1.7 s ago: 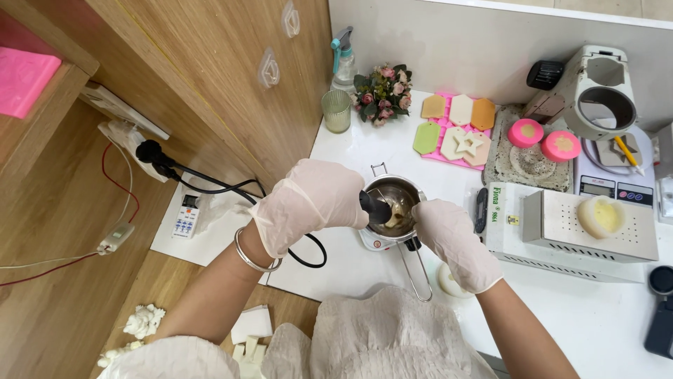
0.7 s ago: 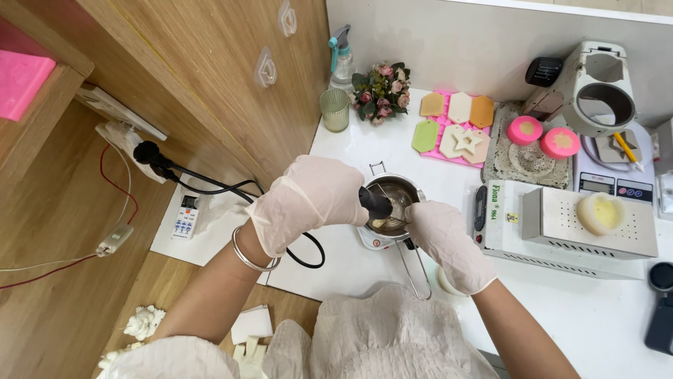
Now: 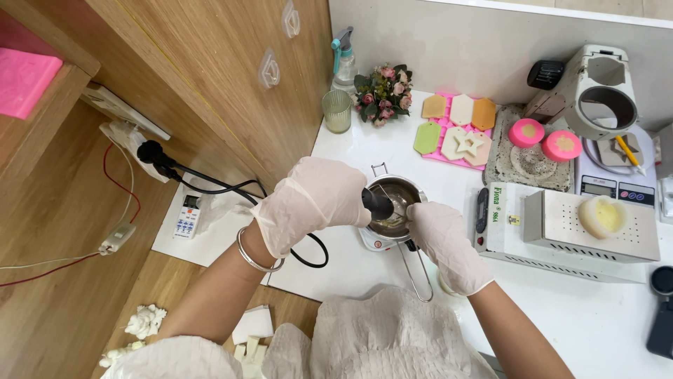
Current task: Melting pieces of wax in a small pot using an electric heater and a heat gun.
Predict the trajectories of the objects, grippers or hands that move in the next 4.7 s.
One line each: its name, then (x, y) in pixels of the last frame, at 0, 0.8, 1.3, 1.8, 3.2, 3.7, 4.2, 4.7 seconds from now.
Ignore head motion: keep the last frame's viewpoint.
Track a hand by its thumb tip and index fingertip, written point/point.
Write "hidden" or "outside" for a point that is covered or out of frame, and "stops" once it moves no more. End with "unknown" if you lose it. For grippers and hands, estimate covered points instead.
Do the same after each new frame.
gold spoon: (402, 217) (410, 218) (423, 217) (422, 217) (421, 216) stops
right hand: (418, 226)/(419, 226) (423, 223)/(423, 224) (429, 221)/(433, 221) (429, 224)/(433, 222) (429, 225)/(432, 224) (428, 228)/(434, 228) (427, 228)/(432, 228) (425, 224)/(428, 224)

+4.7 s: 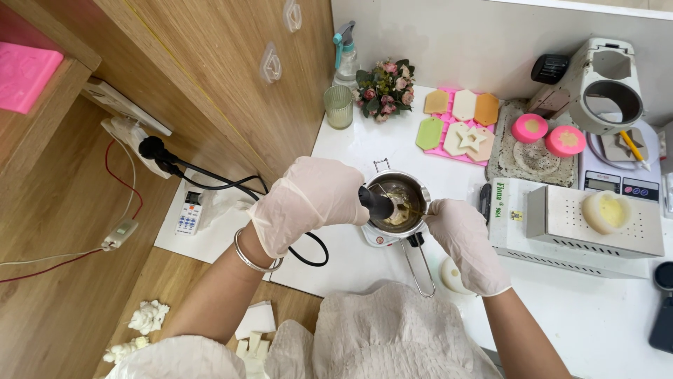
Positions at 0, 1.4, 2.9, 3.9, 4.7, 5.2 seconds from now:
black heat gun with red nozzle: (371, 201) (372, 202) (346, 205) (280, 261) (281, 244) (282, 257)
gold spoon: (417, 213) (417, 212) (432, 214) (404, 212) (403, 217) (409, 212)
left hand: (357, 215)/(342, 206) (355, 216)/(339, 207) (338, 214)/(326, 209) (274, 295)/(259, 272) (279, 286)/(255, 263) (285, 300)/(251, 272)
right hand: (426, 220)/(429, 219) (426, 217)/(424, 216) (446, 224)/(451, 229) (419, 216)/(427, 221) stops

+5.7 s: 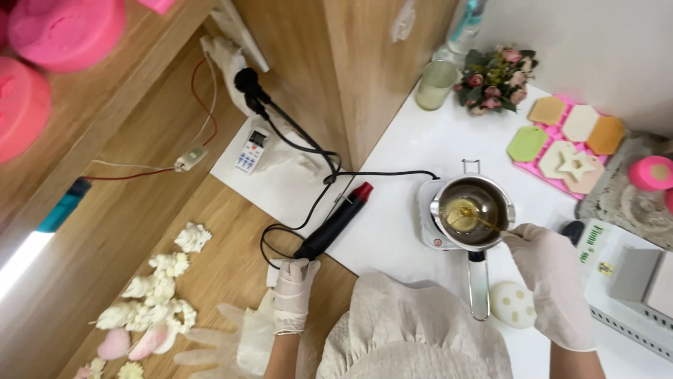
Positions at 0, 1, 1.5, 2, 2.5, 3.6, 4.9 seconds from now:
black heat gun with red nozzle: (333, 224) (342, 231) (340, 214) (347, 219) (344, 229) (351, 237) (354, 228)
left hand: (313, 265)/(301, 260) (309, 256)/(300, 235) (318, 244)/(304, 226) (327, 249)/(302, 225) (247, 240)/(266, 218) (328, 276)/(305, 233) (337, 267)/(324, 240)
right hand: (503, 236)/(509, 237) (505, 233)/(513, 236) (506, 235)/(515, 239) (508, 236)/(516, 239) (509, 237)/(515, 239) (508, 235)/(514, 237) (473, 269)/(488, 252)

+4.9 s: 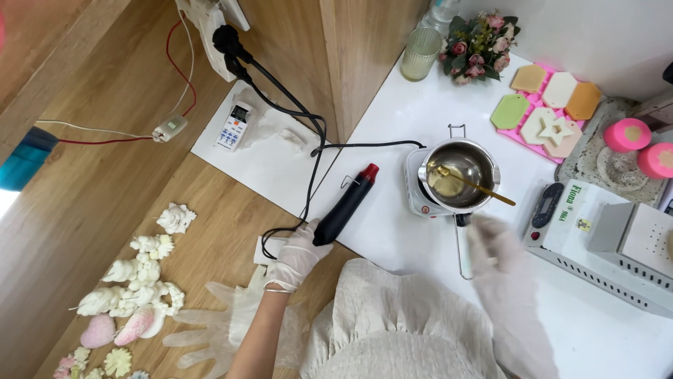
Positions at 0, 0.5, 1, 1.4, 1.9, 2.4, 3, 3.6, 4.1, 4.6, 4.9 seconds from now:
black heat gun with red nozzle: (345, 206) (356, 210) (355, 207) (362, 208) (354, 189) (344, 179) (334, 207) stops
gold spoon: (475, 186) (475, 186) (475, 186) (475, 186) (475, 186) (475, 186) (475, 186) (475, 186) (471, 165) (479, 182) (487, 179)
left hand: (330, 244)/(315, 219) (351, 243)/(353, 255) (336, 259)/(335, 229) (303, 234)/(317, 229) (213, 245)/(285, 191) (246, 229)/(297, 191) (427, 172)/(362, 101) (446, 186)/(440, 205) (437, 219)/(419, 233) (427, 228)/(409, 236) (419, 228)/(402, 236)
right hand: (464, 234)/(477, 217) (354, 232)/(347, 236) (354, 233)/(350, 230) (358, 237)/(352, 233) (332, 217)/(341, 211) (316, 226)/(313, 211) (371, 287)/(389, 277) (517, 203)/(542, 201) (485, 160)/(483, 161) (504, 178)/(494, 178) (508, 177)/(498, 178)

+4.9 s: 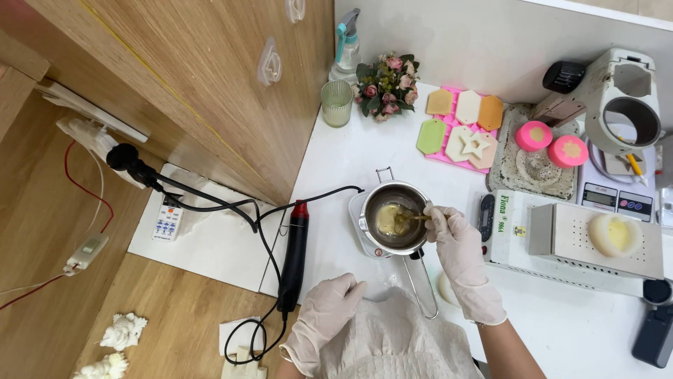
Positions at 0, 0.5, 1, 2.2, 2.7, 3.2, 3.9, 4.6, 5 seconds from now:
right hand: (432, 215)/(425, 215) (429, 217)/(424, 216) (433, 219)/(427, 217) (432, 213)/(426, 210) (431, 210)/(422, 209) (441, 211)/(433, 209) (441, 222)/(432, 223) (447, 222)/(437, 220) (442, 224)/(433, 222)

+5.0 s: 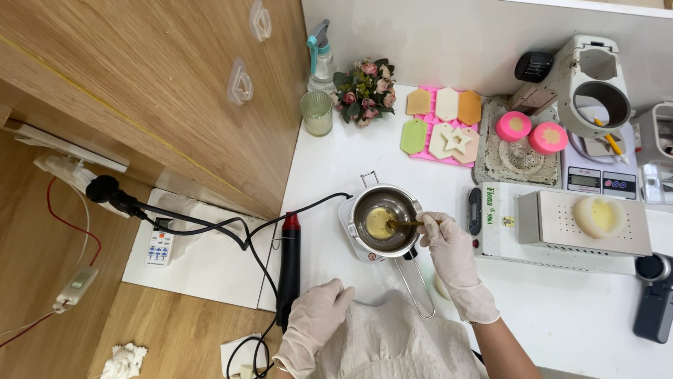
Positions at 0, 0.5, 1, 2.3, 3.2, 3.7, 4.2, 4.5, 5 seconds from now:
round white silicone mold with holes: (442, 286) (442, 286) (442, 286) (442, 286) (442, 286) (442, 286) (464, 284) (463, 286) (477, 297)
left hand: (353, 291)/(338, 300) (353, 290)/(338, 300) (353, 292)/(339, 302) (426, 285)/(440, 293) (406, 292)/(410, 295) (378, 309)/(376, 299) (395, 312)/(383, 293) (445, 288)/(448, 264) (451, 337)/(457, 314)
right hand: (426, 220)/(418, 218) (427, 223)/(420, 221) (429, 221)/(422, 219) (433, 227)/(421, 226) (437, 228)/(424, 224) (487, 291)/(503, 270) (464, 313)/(489, 264) (464, 333)/(513, 264) (468, 322)/(496, 270)

